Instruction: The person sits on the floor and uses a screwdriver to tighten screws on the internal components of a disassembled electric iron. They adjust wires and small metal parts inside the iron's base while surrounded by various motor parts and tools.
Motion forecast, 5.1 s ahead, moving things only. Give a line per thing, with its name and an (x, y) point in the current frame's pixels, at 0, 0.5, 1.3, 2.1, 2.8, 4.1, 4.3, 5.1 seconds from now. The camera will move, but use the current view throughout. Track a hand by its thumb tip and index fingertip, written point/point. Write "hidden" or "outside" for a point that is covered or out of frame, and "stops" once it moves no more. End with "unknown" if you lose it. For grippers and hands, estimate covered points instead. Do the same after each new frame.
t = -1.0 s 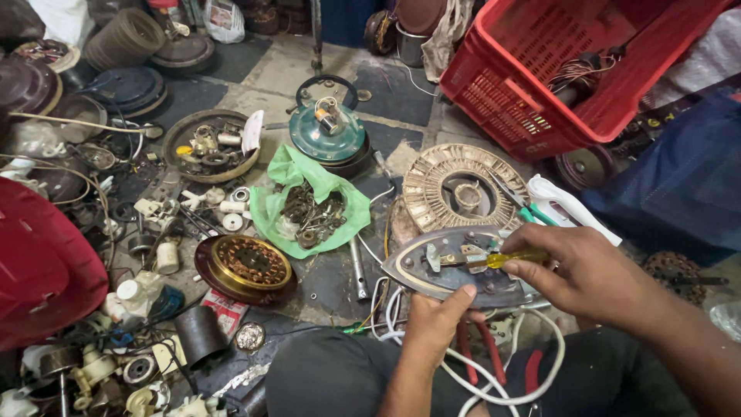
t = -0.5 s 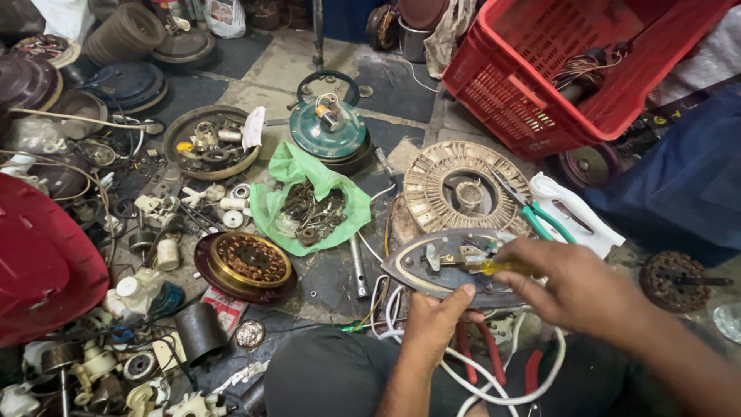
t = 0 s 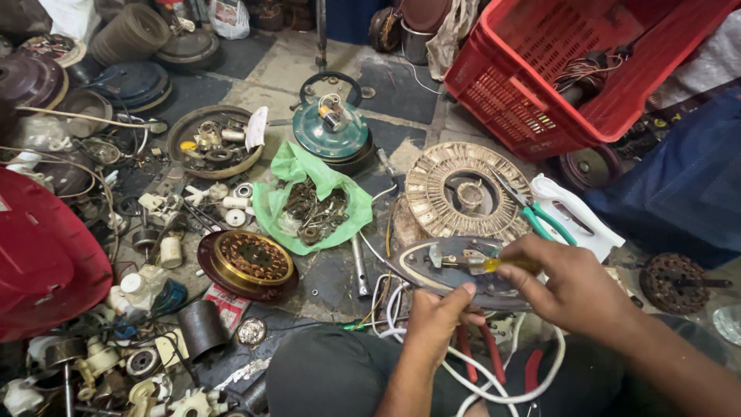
metal base of disassembled electric iron: (465, 271) (483, 285) (496, 302) (510, 317) (465, 319) (471, 314) stops
yellow-handled screwdriver: (491, 265) (518, 219) (510, 239) (551, 217) hidden hidden hidden hidden
left hand: (470, 286)/(476, 280) (465, 288)/(473, 283) (469, 286)/(481, 296) (460, 284)/(487, 283) (411, 264)/(456, 251) (432, 258)/(479, 257) (435, 258)/(481, 266) (437, 260)/(480, 271)
right hand: (504, 278)/(500, 259) (537, 207)/(533, 207) (520, 222)/(518, 217) (548, 186)/(540, 168) (490, 279)/(481, 282) (493, 255)/(497, 251) stops

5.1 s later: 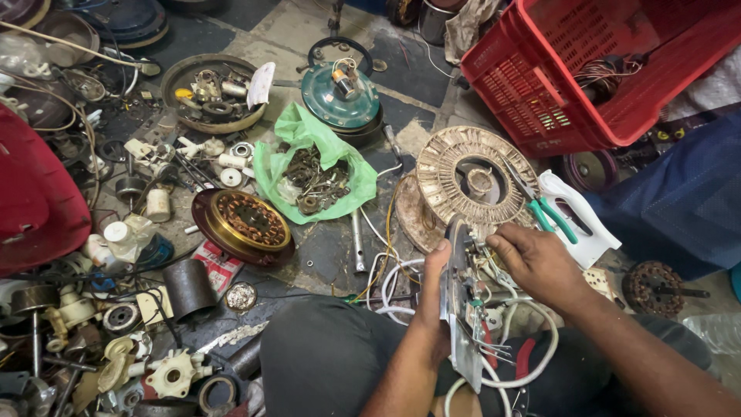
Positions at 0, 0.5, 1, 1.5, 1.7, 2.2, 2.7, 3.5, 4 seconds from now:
left hand: (438, 245)/(476, 260) (436, 244)/(475, 262) (449, 247)/(476, 241) (448, 250)/(470, 222) (459, 248)/(472, 217) (455, 250)/(470, 219) (462, 249)/(477, 220) (455, 242)/(495, 256) (453, 250)/(483, 240)
right hand: (490, 243)/(495, 245) (492, 245)/(494, 243) (491, 240)/(497, 246) (486, 265)/(486, 252) (486, 265)/(488, 256) (488, 269)/(488, 258) (488, 264)/(489, 263) (491, 270)/(489, 267) (492, 273)/(493, 261)

